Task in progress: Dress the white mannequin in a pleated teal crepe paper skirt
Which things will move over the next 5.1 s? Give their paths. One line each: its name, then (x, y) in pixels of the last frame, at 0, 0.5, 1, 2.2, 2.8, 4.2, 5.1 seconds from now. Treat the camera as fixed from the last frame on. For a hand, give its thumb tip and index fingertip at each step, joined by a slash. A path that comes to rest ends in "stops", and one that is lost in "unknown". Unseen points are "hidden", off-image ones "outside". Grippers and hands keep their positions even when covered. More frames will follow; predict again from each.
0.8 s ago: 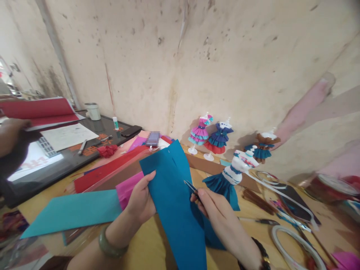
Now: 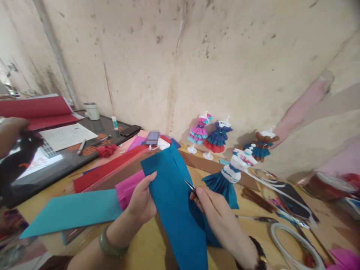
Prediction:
dark teal crepe paper sheet: (178, 204) (177, 204) (179, 204) (178, 204) (169, 203) (175, 207) (175, 205)
small metal scissors: (192, 189) (189, 187) (188, 186) (193, 191) (189, 199) (187, 190) (186, 189)
left hand: (159, 173)/(176, 174) (161, 173)/(178, 176) (161, 174)/(178, 173) (160, 174)/(176, 176) (152, 168)/(165, 167) (158, 170)/(174, 173) (159, 171)/(178, 173)
right hand: (196, 187)/(189, 201) (193, 187)/(188, 199) (191, 189)/(186, 191) (194, 184)/(189, 196) (193, 194)/(189, 208) (188, 189)/(186, 198) (189, 188)/(188, 197)

